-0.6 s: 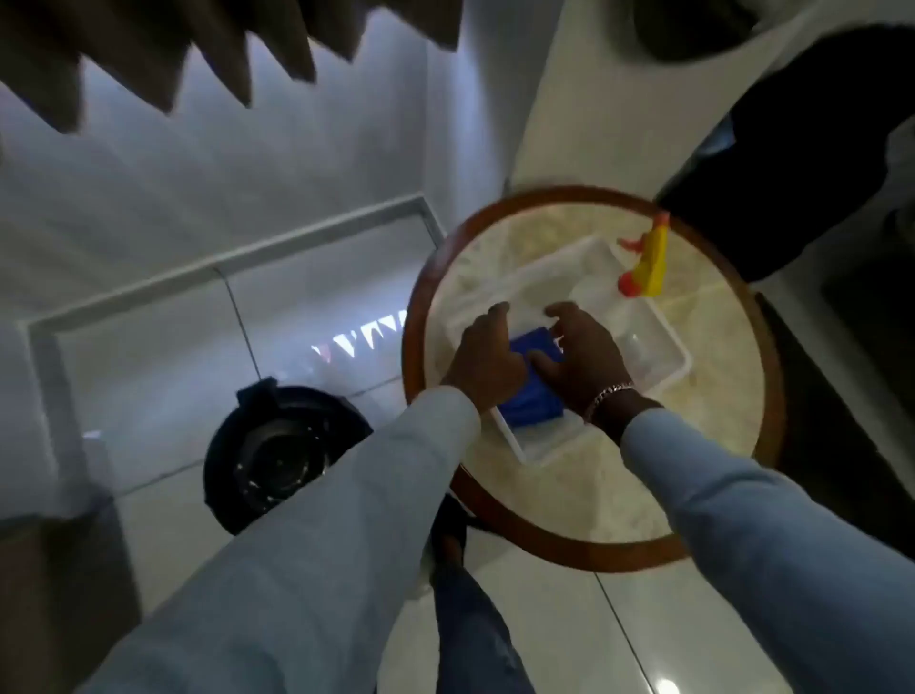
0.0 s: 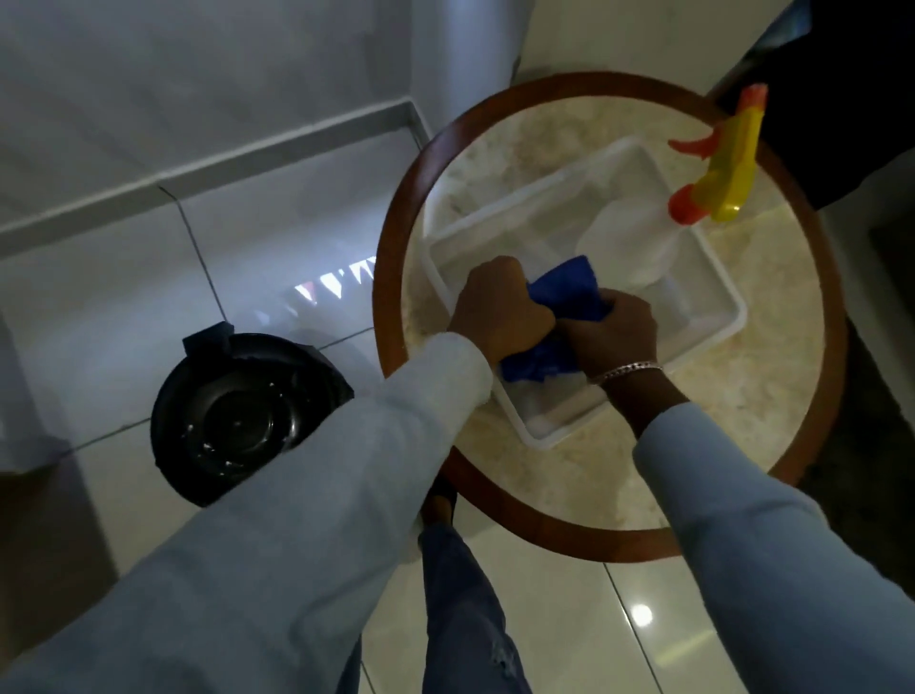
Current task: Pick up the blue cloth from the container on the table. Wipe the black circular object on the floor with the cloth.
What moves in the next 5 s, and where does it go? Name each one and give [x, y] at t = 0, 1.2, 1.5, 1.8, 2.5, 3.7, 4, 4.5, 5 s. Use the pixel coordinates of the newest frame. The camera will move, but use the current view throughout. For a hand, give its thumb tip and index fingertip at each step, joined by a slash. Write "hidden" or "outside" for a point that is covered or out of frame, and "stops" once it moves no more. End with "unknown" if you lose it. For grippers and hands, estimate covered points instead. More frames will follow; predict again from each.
blue cloth: [553, 321] [271, 415] [263, 407] [272, 415] [276, 404] [274, 440] [261, 453] [288, 433] [273, 460]
left hand: [531, 313]/[525, 302] [248, 465]/[169, 395] [240, 481]/[182, 399] [237, 485]/[183, 401] [241, 481]/[189, 398] [244, 472]/[187, 394] [247, 473]/[183, 406] [304, 431]/[242, 411] [277, 477]/[252, 439]
right hand: [553, 318]/[567, 320] [283, 394]/[277, 392] [255, 430]/[256, 382] [261, 446]/[265, 400] [245, 417]/[254, 378] [240, 458]/[252, 415] [245, 398]/[233, 364] [244, 398]/[212, 378] [244, 398]/[211, 378]

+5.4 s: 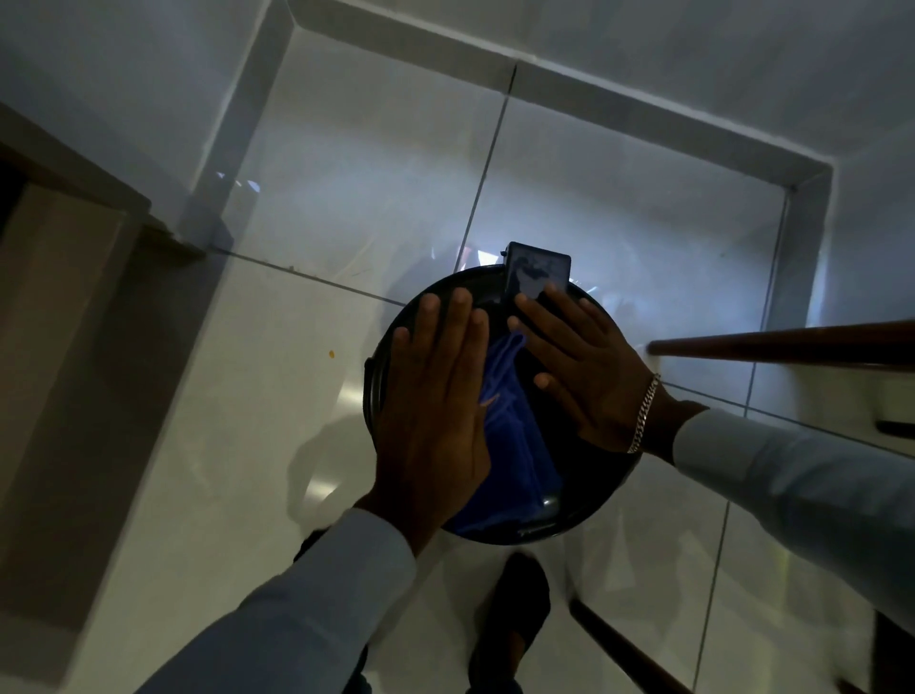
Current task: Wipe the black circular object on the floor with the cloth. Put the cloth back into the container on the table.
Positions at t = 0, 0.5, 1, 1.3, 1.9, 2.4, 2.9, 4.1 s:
blue cloth: [493, 436] [485, 402] [477, 462] [467, 409] [482, 459] [476, 475] [663, 620] outside
left hand: [478, 387]/[468, 313] [515, 400]/[479, 335] [488, 488]/[484, 421] [468, 379]/[458, 322] [497, 478]/[490, 416] [453, 459]/[429, 423] outside/[679, 663] outside
right hand: [538, 369]/[517, 317] [538, 368]/[520, 312] [534, 370]/[513, 315] [530, 359]/[518, 305] [525, 362]/[518, 304] [497, 521]/[536, 548] [637, 679]/[625, 673] outside

